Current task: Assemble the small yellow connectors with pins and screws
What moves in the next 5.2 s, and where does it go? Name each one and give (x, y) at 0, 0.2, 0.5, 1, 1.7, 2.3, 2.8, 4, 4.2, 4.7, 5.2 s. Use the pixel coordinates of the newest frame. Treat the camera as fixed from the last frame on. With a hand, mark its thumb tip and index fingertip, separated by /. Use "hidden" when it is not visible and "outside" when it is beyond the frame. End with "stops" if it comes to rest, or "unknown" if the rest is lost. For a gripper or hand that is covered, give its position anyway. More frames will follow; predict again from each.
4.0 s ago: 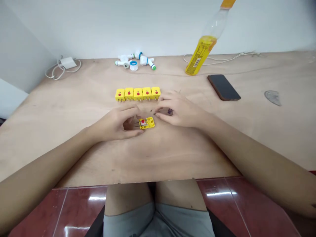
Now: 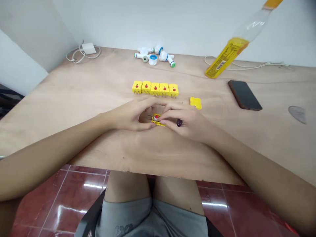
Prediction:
small purple-handled screwdriver: (179, 122) (179, 122) (178, 122) (203, 111) (183, 98) (182, 101) (182, 100) (171, 117) (171, 118) (170, 118) (170, 120)
left hand: (155, 128)/(170, 109) (156, 127)/(171, 110) (155, 126)/(170, 108) (155, 126)/(171, 111) (158, 127)/(166, 118) (158, 127)/(164, 118) stops
right hand: (162, 120)/(159, 123) (161, 121)/(159, 123) (162, 119)/(160, 124) (180, 96)/(171, 102) (208, 50)/(187, 98) (208, 58)/(181, 102) (208, 57)/(181, 100) (164, 121)/(165, 125) (164, 121)/(164, 125) (165, 119)/(162, 125) (164, 119)/(160, 125)

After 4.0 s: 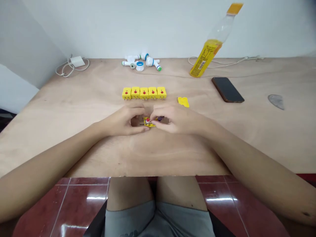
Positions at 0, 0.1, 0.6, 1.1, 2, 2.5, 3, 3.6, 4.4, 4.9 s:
small purple-handled screwdriver: (161, 118) (161, 119) (161, 120) (161, 122) (161, 120) (161, 122) (160, 121) (165, 98) (160, 102) (159, 106)
right hand: (155, 123)/(157, 127) (155, 123)/(155, 127) (156, 122)/(154, 127) (155, 122)/(152, 127) (155, 121)/(156, 126) (154, 124)/(154, 129) (154, 123)/(154, 129) (178, 66)/(155, 99) (172, 67)/(162, 104) (162, 92)/(152, 105)

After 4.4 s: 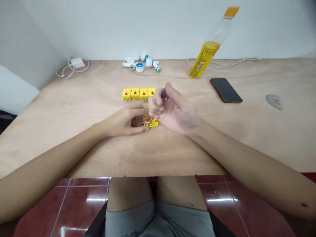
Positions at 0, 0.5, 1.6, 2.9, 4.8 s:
open yellow plug with red switch and metal pins: (151, 122) (151, 122) (164, 116) (166, 116) (167, 117)
small purple-handled screwdriver: (159, 103) (158, 107) (175, 97) (174, 98) (180, 98)
left hand: (149, 129)/(157, 119) (149, 129)/(154, 121) (161, 123)/(163, 116) (158, 122)/(162, 121) (156, 122)/(158, 124)
right hand: (171, 69)/(161, 105) (161, 93)/(152, 106) (175, 76)/(164, 91) (182, 80)/(171, 96) (183, 74)/(174, 97)

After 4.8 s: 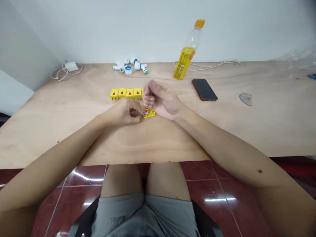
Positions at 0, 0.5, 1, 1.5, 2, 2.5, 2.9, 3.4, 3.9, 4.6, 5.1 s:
left hand: (139, 118)/(140, 120) (141, 117)/(142, 119) (141, 118)/(143, 118) (147, 120)/(140, 119) stops
right hand: (149, 76)/(147, 94) (147, 76)/(145, 93) (148, 78)/(144, 91) (147, 76)/(141, 90) (147, 76)/(143, 92) (147, 78)/(144, 91) (147, 79)/(143, 91) (147, 79)/(143, 93) (147, 76)/(144, 91) stops

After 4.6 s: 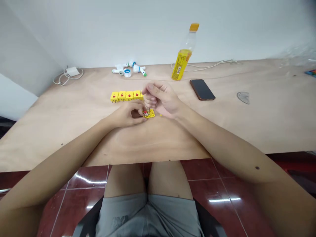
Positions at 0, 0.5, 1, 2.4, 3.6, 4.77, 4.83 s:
small purple-handled screwdriver: (151, 97) (150, 98) (151, 96) (157, 107) stops
left hand: (147, 120)/(138, 118) (147, 120)/(139, 118) (147, 120)/(139, 118) (145, 120)/(140, 118) (141, 118)/(144, 119) (141, 120)/(142, 119) (139, 118)/(142, 116)
right hand: (145, 79)/(144, 93) (145, 78)/(144, 94) (146, 77)/(142, 93) (150, 116)/(147, 118) stops

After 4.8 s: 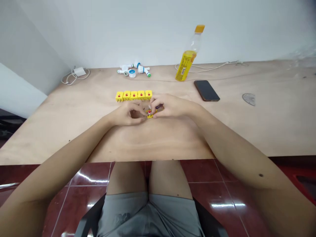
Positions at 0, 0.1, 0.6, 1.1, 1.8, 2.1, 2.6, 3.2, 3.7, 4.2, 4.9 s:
open yellow plug with red switch and metal pins: (150, 115) (150, 115) (150, 112) (157, 108) (154, 110) (154, 108) (153, 104) (150, 102) (147, 103) (147, 104) (147, 113)
small purple-handled screwdriver: (159, 107) (159, 107) (159, 104) (160, 99) (158, 102) (160, 101) (159, 97) (157, 100) (156, 99) (156, 100) (156, 107)
left hand: (145, 119)/(146, 118) (144, 117)/(146, 116) (136, 111)/(145, 107) (145, 115)/(148, 107) (152, 115)/(150, 107) (150, 112)/(150, 107) (152, 112)/(150, 104) (150, 110)/(148, 102) (152, 113)/(146, 100) (150, 114)/(147, 104) (145, 120)/(145, 109)
right hand: (154, 116)/(153, 116) (154, 117)/(152, 116) (154, 116)/(145, 108) (156, 114)/(148, 107) (162, 115)/(149, 110) (160, 113)/(148, 108) (158, 106)/(148, 101) (156, 103)/(148, 99) (152, 106)/(144, 101) (151, 108)/(142, 102) (148, 119)/(141, 109)

